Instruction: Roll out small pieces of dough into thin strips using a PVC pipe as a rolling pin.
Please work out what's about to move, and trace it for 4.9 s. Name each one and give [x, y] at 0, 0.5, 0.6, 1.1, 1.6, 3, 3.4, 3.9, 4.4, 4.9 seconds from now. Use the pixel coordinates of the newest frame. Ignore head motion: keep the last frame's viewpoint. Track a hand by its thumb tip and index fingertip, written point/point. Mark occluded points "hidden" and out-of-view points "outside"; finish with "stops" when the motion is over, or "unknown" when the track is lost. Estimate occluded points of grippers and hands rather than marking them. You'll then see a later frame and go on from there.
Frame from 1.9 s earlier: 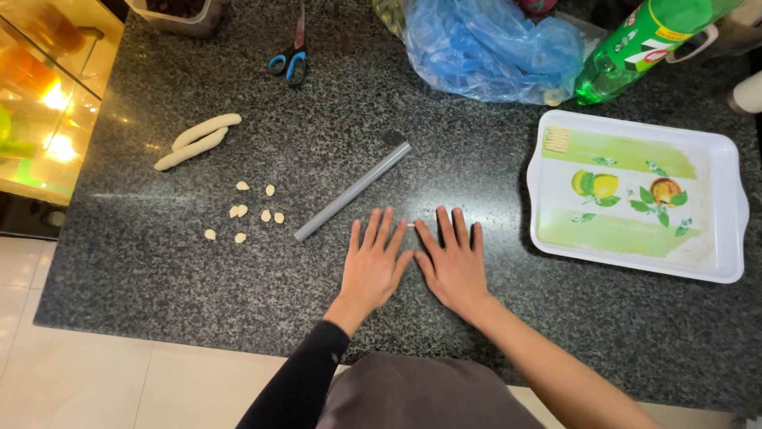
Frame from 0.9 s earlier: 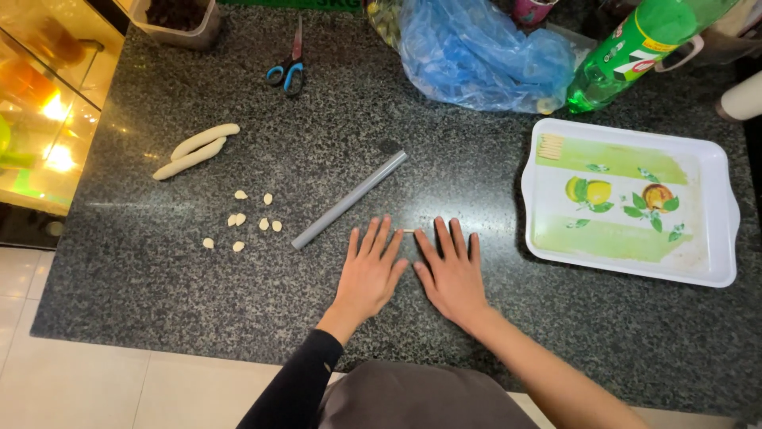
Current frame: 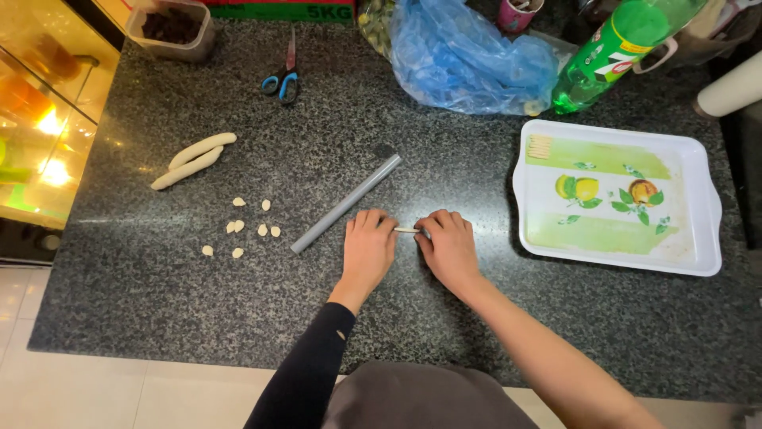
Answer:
gray PVC pipe: [346, 203] [346, 203] [346, 203] [346, 203] [346, 203] [346, 203] [346, 203] [346, 203] [409, 215] [615, 260]
thin dough strip: [406, 230] [439, 226] [460, 222] [555, 180] [558, 151] stops
small dough piece: [238, 201] [238, 201] [238, 201] [238, 201] [238, 201] [238, 201] [238, 201] [250, 203] [262, 204] [486, 207]
left hand: [395, 235]/[395, 224] [425, 229]/[424, 224] [446, 225]/[444, 220] [542, 178]/[540, 173] [545, 153]/[544, 149] [534, 165]/[538, 152] [434, 183]/[437, 165] [256, 214]/[257, 203] [254, 207]/[251, 205] [501, 209]/[496, 207]
right hand: [418, 238]/[419, 228] [452, 230]/[456, 226] [476, 226]/[478, 222] [572, 184]/[572, 180] [570, 157]/[572, 154] [590, 151]/[591, 143] [493, 164]/[494, 141] [362, 206]/[349, 180] [408, 225]/[410, 211] [602, 257]/[603, 266]

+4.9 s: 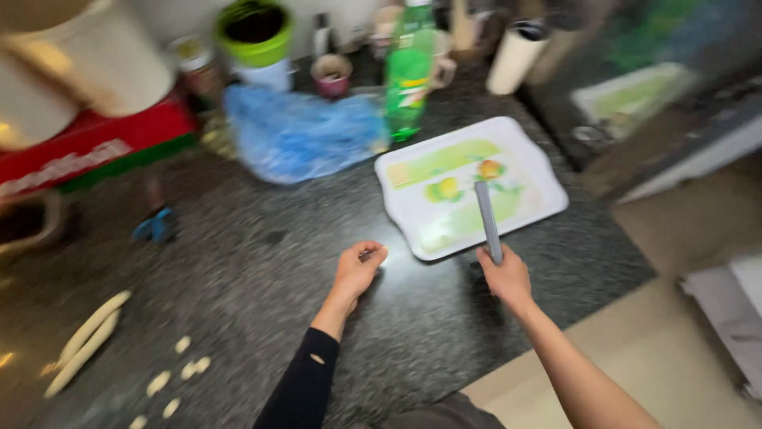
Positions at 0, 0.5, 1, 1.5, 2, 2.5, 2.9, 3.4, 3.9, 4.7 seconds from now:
gray PVC pipe: [494, 244] [546, 288] [484, 303] [424, 288] [411, 281] [411, 281] [404, 282] [404, 274] [345, 272] [351, 257]
small dough piece: [382, 250] [402, 211] [396, 224] [372, 264] [371, 277] [364, 276] [365, 275] hidden hidden [360, 267]
left hand: [386, 251]/[383, 250] [406, 209]/[404, 210] [397, 224]/[394, 225] [371, 264]/[367, 263] [364, 289]/[365, 275] [352, 288]/[358, 269] [353, 293]/[359, 269] [364, 287]/[366, 262] [333, 281]/[342, 255] [347, 243]/[343, 217]
right hand: [479, 249]/[487, 254] [531, 281]/[532, 286] [472, 298]/[484, 298] [419, 297]/[427, 279] [376, 294]/[376, 271] [363, 300]/[368, 271] [383, 290]/[395, 267] [404, 284]/[412, 269] [357, 279]/[353, 262] [368, 240]/[377, 214]

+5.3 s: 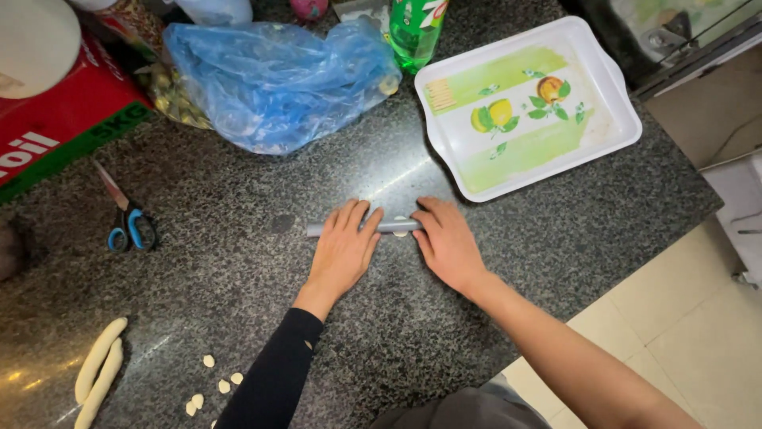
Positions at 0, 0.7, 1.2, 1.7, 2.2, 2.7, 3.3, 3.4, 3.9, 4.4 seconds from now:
gray PVC pipe: [387, 226] [392, 241] [423, 200] [425, 182] stops
left hand: [379, 234]/[378, 207] [388, 238]/[383, 206] [380, 246]/[375, 214] [392, 253]/[393, 228] [396, 250]/[397, 222] [396, 252]/[393, 225] [396, 253]/[394, 228] [396, 253]/[395, 227] [397, 256]/[395, 230] [397, 263]/[394, 235]
right hand: [416, 231]/[415, 213] [414, 242]/[416, 209] [445, 222]/[447, 201] [411, 255]/[406, 231] [410, 248]/[406, 224] [408, 257]/[403, 229] [406, 257]/[404, 230] [406, 258]/[403, 230] [404, 261]/[403, 230] [406, 265]/[405, 235]

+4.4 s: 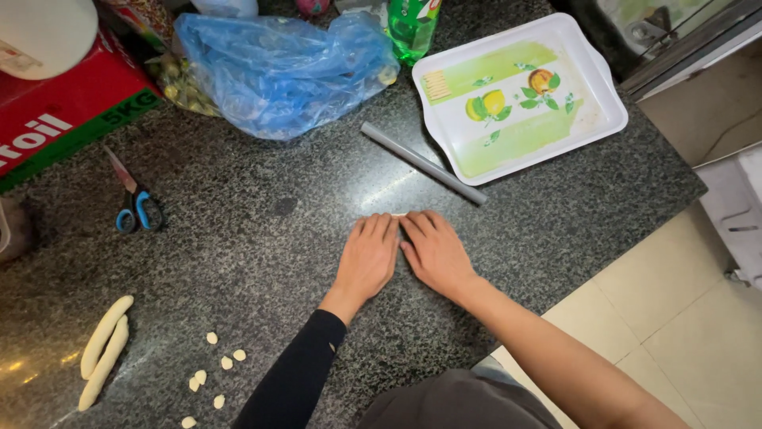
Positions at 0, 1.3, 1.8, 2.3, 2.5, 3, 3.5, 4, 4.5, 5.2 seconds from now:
small dough piece: [399, 214] [403, 219] [402, 225] [397, 231] [394, 233] [394, 225] [392, 225] [402, 229] [398, 223] [396, 230]

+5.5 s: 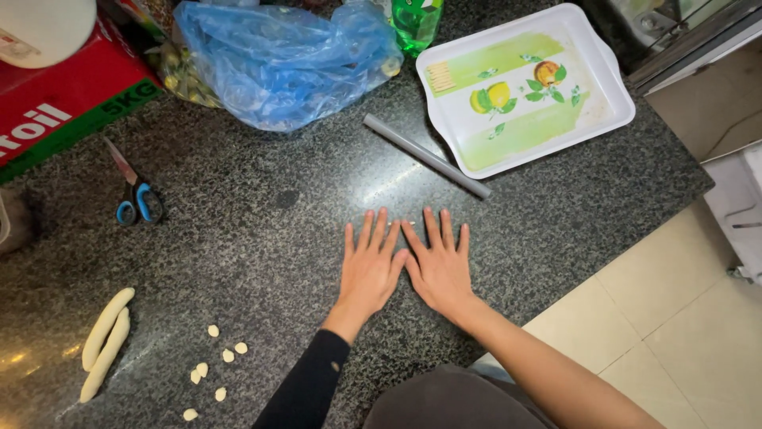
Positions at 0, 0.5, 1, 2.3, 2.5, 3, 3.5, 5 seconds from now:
small dough piece: [401, 223] [400, 224] [403, 220] [411, 209] [435, 178] [454, 104] [449, 90] [444, 93]
left hand: [402, 248]/[394, 217] [397, 251]/[391, 221] [400, 249]/[393, 218] [406, 212]/[403, 207] [433, 180]/[430, 174] [457, 90]/[455, 85] [453, 72]/[449, 66] [439, 83]/[438, 71]
right hand: [405, 254]/[405, 220] [408, 253]/[408, 220] [414, 249]/[411, 217] [431, 210]/[433, 203] [462, 175]/[464, 168] [485, 84]/[486, 78] [479, 66]/[479, 61] [486, 59]/[481, 43]

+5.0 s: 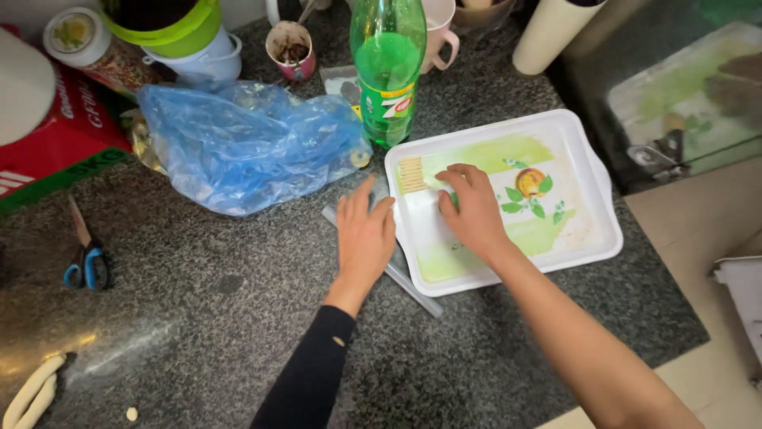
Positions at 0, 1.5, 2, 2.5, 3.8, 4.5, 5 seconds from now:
gray PVC pipe: [385, 265] [385, 265] [385, 265] [385, 265] [385, 265] [385, 265] [356, 304]
small dough piece: [131, 414] outside [267, 373] [308, 363] [264, 407] [258, 416] [251, 423]
left hand: [390, 214]/[391, 200] outside [227, 420]/[237, 404] [285, 397]/[288, 385] outside/[257, 406] outside/[254, 399] outside/[227, 398]
right hand: [443, 195]/[440, 178] [211, 391]/[210, 382] [261, 398]/[262, 381] [304, 380]/[305, 376] outside/[261, 413] [335, 367]/[346, 337] [338, 360]/[344, 340]

